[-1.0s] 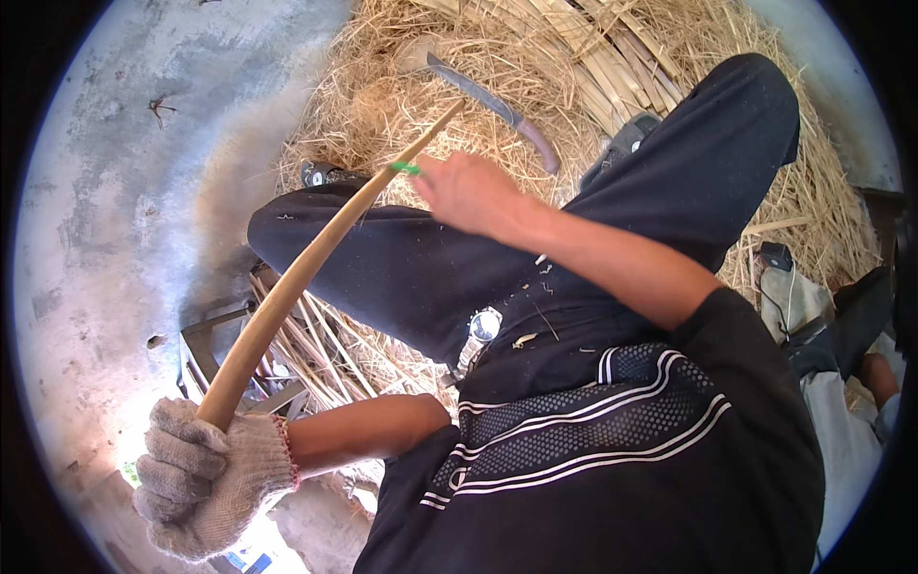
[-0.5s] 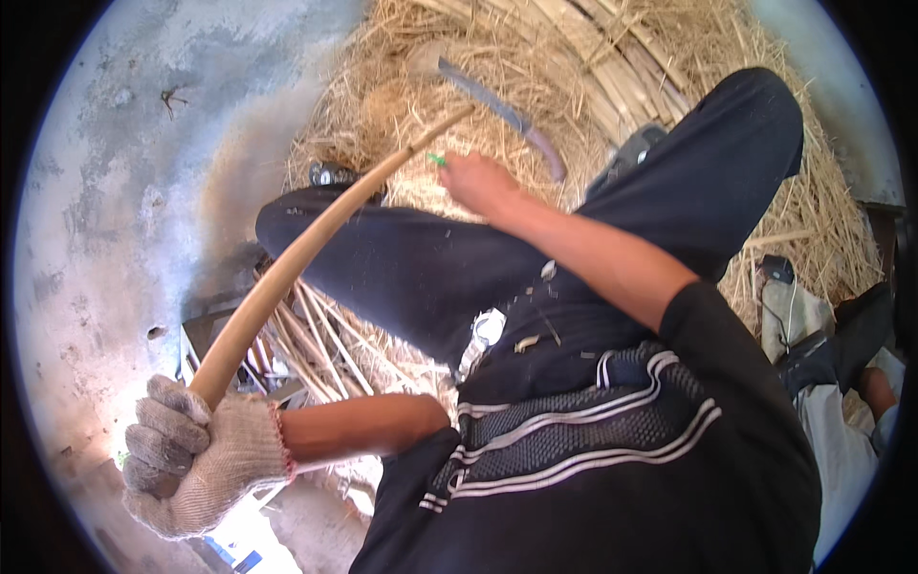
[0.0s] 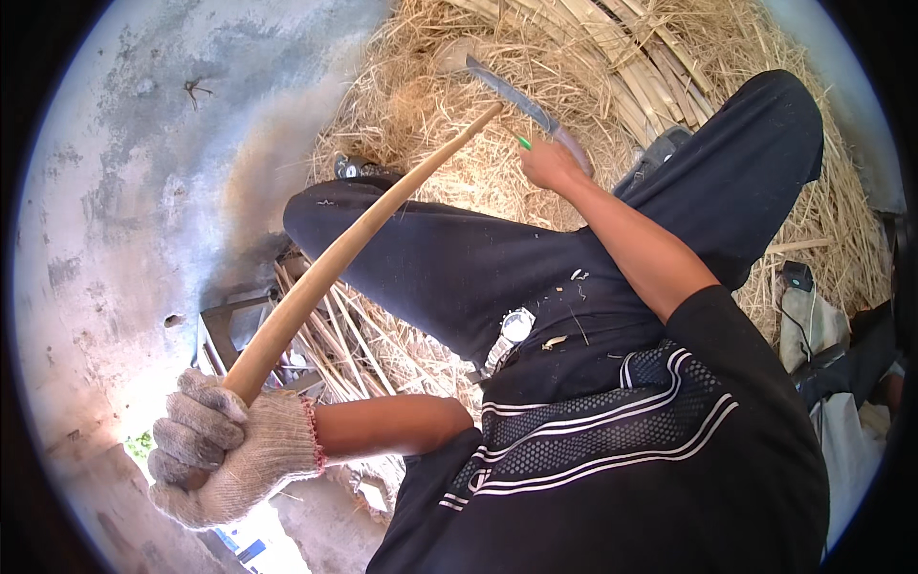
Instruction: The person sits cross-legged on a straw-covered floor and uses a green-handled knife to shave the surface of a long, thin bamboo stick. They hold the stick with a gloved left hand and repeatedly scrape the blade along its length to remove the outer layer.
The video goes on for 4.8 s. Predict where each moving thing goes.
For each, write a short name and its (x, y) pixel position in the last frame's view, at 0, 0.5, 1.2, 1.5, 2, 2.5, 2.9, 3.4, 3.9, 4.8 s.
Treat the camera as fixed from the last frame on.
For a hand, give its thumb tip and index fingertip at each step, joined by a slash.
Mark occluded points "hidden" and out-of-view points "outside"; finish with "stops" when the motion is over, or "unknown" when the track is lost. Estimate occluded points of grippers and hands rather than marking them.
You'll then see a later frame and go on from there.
long thin bamboo stick: (367, 225) (343, 256) (358, 264) (376, 265) (378, 263) (359, 253) (338, 244) (322, 235) (313, 234) (334, 234)
green-handled knife: (524, 142) (394, 207) (443, 201) (433, 226) (439, 228) (411, 238) (423, 189) (392, 202) (440, 166) (429, 163)
left hand: (147, 484)/(214, 486) (152, 487)/(205, 481) (196, 530)/(219, 498) (199, 544)/(227, 509) outside/(248, 527) (166, 515)/(196, 487) (138, 495)/(175, 479) (105, 463)/(160, 455) (106, 460)/(162, 452) (118, 474)/(176, 471)
right hand: (524, 161)/(525, 158) (444, 210)/(447, 197) (447, 224)/(463, 212) (447, 262)/(464, 253) (455, 254)/(473, 243) (442, 249)/(458, 234) (471, 201)/(472, 190) (418, 210)/(430, 198) (449, 184)/(462, 178) (448, 174)/(455, 163)

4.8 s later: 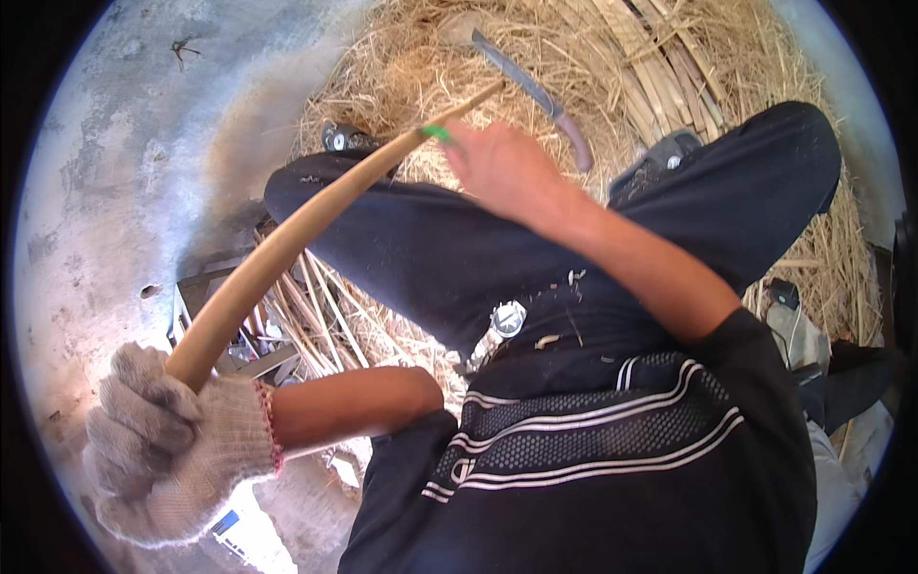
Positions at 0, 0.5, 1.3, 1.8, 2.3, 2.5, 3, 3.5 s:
long thin bamboo stick: (324, 208) (320, 193) (306, 193) (311, 200) (336, 194) (308, 213) (291, 212) (280, 205)
green-handled knife: (433, 132) (491, 109) (539, 71) (485, 70) (520, 52) (439, 82) (404, 188) (394, 161)
left hand: (95, 499)/(151, 488) (94, 478)/(141, 467) (78, 437)/(121, 435) unknown
right hand: (453, 147)/(461, 135) (504, 127)/(506, 125) (531, 96)/(541, 87) (460, 99)/(471, 106) (505, 70)/(516, 81) (442, 100)/(458, 99) (411, 213)/(419, 194) (410, 189)/(427, 182)

